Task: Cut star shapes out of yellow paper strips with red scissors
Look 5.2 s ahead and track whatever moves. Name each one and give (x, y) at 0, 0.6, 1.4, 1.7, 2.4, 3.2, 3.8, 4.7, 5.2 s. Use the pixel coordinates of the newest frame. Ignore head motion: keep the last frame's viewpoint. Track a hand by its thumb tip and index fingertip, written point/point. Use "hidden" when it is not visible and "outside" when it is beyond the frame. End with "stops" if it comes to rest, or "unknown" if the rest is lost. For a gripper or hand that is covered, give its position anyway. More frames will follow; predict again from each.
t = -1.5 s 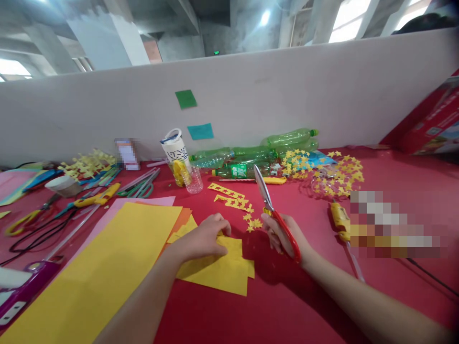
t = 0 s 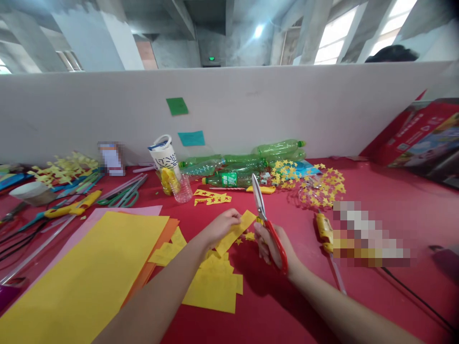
red-handled scissors: (267, 224) (261, 229) (267, 229) (261, 238) (261, 231) (246, 260) stops
yellow paper strip with drawn stars: (236, 232) (222, 261) (236, 251) (211, 252) (203, 236) (172, 244) stops
left hand: (243, 220)/(240, 222) (236, 242)/(233, 245) (232, 252)/(235, 241) (235, 244)/(236, 268) (223, 224)/(231, 238) (202, 223)/(204, 247) (201, 225)/(205, 245) stops
right hand: (254, 222)/(261, 240) (246, 236)/(254, 248) (252, 235)/(258, 247) (247, 245)/(251, 253) (248, 237)/(258, 255) (231, 276)/(248, 278) (228, 275)/(249, 285) (231, 269)/(249, 284) (230, 271)/(250, 284)

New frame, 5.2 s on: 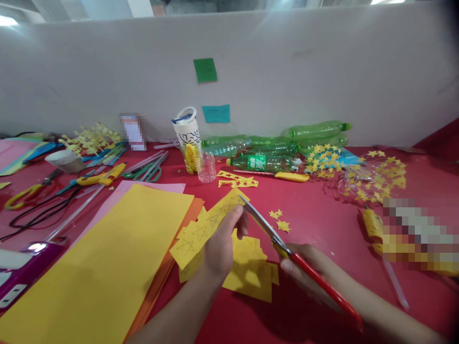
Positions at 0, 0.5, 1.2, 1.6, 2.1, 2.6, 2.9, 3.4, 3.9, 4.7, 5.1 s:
red-handled scissors: (288, 251) (288, 251) (295, 242) (291, 248) (290, 253) (289, 253) (289, 253) (291, 251) (298, 244) (289, 258) (289, 258)
yellow paper strip with drawn stars: (207, 227) (206, 227) (220, 218) (228, 226) (239, 234) (244, 236) (244, 236) (242, 238) (251, 232) (201, 225) (198, 204)
left hand: (240, 207)/(247, 227) (239, 206)/(245, 227) (235, 198)/(236, 195) (239, 201)/(237, 215) (242, 203)/(242, 216) (245, 204)/(244, 218) (245, 203)/(244, 218) (238, 199)/(245, 207) (283, 247)/(269, 248) (234, 198)/(244, 226) (234, 201)/(236, 223)
right hand: (275, 262)/(295, 278) (276, 265)/(297, 277) (283, 247)/(302, 262) (281, 258)/(298, 271) (283, 264)/(294, 281) (279, 259)/(293, 282) (277, 258)/(294, 280) (280, 259)/(295, 279) (285, 247)/(296, 278) (277, 262)/(293, 279) (284, 269)/(294, 286)

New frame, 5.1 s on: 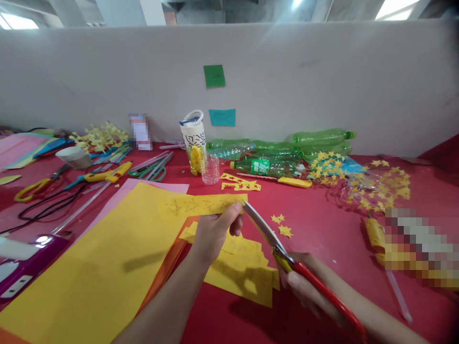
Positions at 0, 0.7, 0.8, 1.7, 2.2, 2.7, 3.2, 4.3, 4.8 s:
yellow paper strip with drawn stars: (204, 204) (206, 198) (206, 197) (203, 217) (209, 221) (210, 223) (211, 223) (213, 182) (217, 176)
left hand: (238, 203)/(240, 225) (238, 205)/(236, 223) (237, 205)/(236, 223) (239, 204)/(240, 230) (244, 206)/(244, 232) (244, 206)/(245, 234) (245, 205)/(246, 233) (236, 204)/(236, 219) (241, 202)/(244, 214)
right hand: (286, 273)/(296, 291) (281, 268)/(293, 290) (283, 269)/(294, 290) (283, 266)/(295, 289) (285, 270)/(294, 291) (284, 266)/(294, 289) (280, 262)/(290, 290) (280, 266)/(293, 288) (278, 262)/(294, 285)

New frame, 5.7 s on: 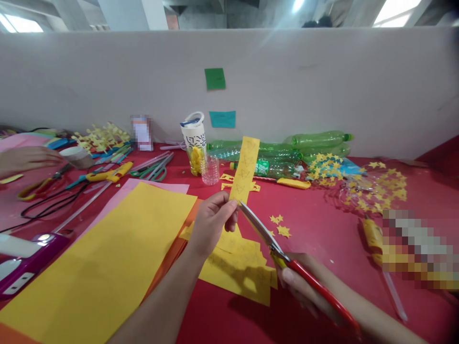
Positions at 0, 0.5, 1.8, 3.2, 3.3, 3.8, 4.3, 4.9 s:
yellow paper strip with drawn stars: (245, 171) (246, 171) (238, 171) (231, 183) (228, 180) (215, 185) (217, 186) (249, 171)
left hand: (236, 201)/(235, 214) (237, 201)/(236, 215) (236, 203)/(235, 216) (232, 211)/(225, 222) (234, 208)/(231, 221) (243, 208)/(242, 223) (244, 208)/(245, 224) (233, 199)/(236, 210)
right hand: (281, 268)/(290, 291) (280, 263)/(290, 288) (278, 262)/(293, 283) (279, 271)/(297, 288) (280, 269)/(295, 288) (279, 267)/(290, 288) (275, 262)/(291, 288) (276, 262)/(291, 282)

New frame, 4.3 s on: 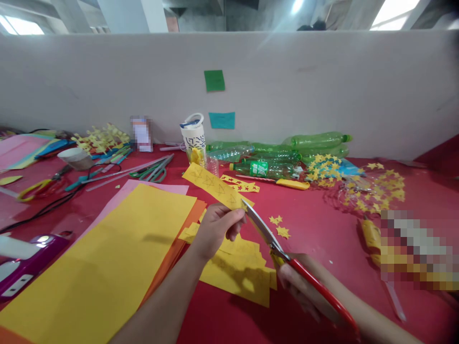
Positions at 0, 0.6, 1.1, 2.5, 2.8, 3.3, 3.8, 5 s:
yellow paper strip with drawn stars: (216, 187) (248, 173) (255, 180) (270, 200) (270, 201) (262, 205) (254, 186) (254, 182)
left hand: (243, 209)/(244, 225) (233, 201)/(235, 211) (232, 203)/(230, 214) (235, 204)/(234, 218) (234, 203)/(233, 217) (232, 202)/(232, 216) (233, 205)/(231, 216) (239, 206)/(237, 220)

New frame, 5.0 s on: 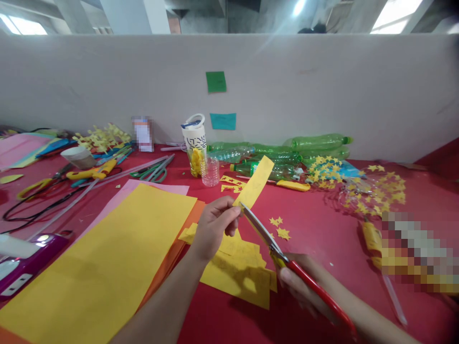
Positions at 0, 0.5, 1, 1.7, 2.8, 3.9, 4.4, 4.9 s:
yellow paper strip with drawn stars: (255, 183) (254, 181) (249, 187) (257, 188) (275, 229) (259, 235) (257, 234) (251, 232)

